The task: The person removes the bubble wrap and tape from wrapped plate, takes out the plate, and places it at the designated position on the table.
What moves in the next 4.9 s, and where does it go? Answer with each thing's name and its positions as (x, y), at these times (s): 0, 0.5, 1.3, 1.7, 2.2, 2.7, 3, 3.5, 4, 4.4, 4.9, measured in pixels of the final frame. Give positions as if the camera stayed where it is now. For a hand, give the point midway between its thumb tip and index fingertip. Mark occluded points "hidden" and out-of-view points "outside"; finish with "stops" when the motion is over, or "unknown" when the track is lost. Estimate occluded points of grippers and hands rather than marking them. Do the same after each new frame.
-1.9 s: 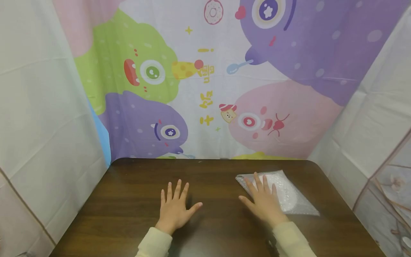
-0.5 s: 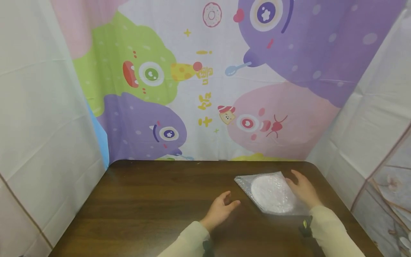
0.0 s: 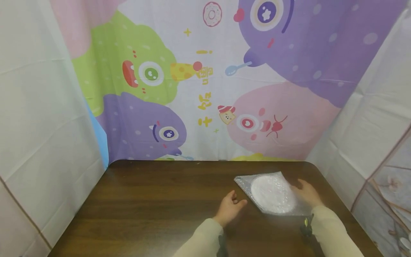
clear bubble wrap sheet: (272, 193) (272, 193) (267, 194) (262, 196) (251, 196) (240, 198) (234, 199) (226, 201) (219, 204) (216, 206) (215, 208)
white plate with printed characters: (272, 193) (272, 193) (268, 194) (262, 196) (251, 197) (239, 199) (233, 200) (225, 202) (218, 204) (214, 206) (214, 208)
left hand: (237, 193) (241, 193) (242, 192) (236, 193) (225, 194) (213, 196) (207, 197) (199, 199) (192, 201) (189, 203) (186, 203)
right hand: (289, 179) (285, 181) (279, 184) (274, 185) (264, 186) (255, 188) (249, 190) (241, 192) (235, 195) (232, 197) (232, 199)

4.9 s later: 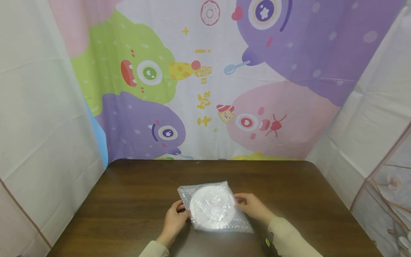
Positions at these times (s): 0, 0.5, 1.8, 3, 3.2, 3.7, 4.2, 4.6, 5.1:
right hand: (231, 198) (232, 195) (215, 213) (217, 215) (220, 213) (220, 212) (221, 214) (218, 213) (218, 216)

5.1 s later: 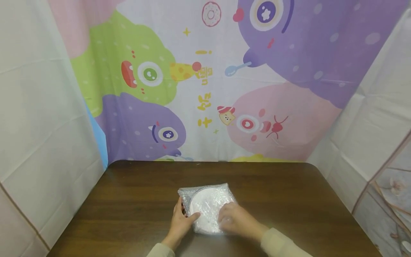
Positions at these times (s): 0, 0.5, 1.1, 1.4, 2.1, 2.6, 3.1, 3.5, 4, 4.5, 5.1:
right hand: (218, 219) (219, 218) (217, 211) (216, 207) (218, 190) (219, 190) (222, 179) (223, 171) (222, 167) (219, 170) (213, 182)

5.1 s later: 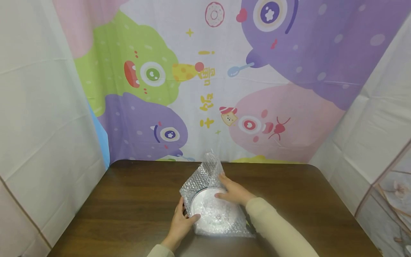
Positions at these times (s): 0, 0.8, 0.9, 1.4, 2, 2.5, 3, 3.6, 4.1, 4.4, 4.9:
right hand: (214, 182) (216, 184) (217, 183) (219, 199) (225, 205) (228, 200) (235, 194) (249, 189) (257, 191) (259, 194) (260, 198)

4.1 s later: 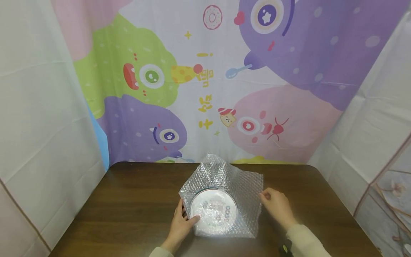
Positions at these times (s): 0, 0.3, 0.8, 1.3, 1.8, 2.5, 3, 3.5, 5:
right hand: (256, 192) (258, 194) (260, 199) (263, 201) (260, 191) (243, 190) (242, 198) stops

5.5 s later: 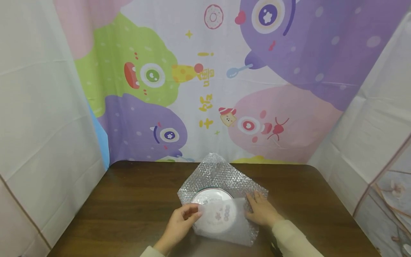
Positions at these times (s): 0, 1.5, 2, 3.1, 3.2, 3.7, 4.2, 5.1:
left hand: (200, 206) (207, 227) (211, 235) (221, 213) (221, 214) (214, 214) (201, 207) (177, 209)

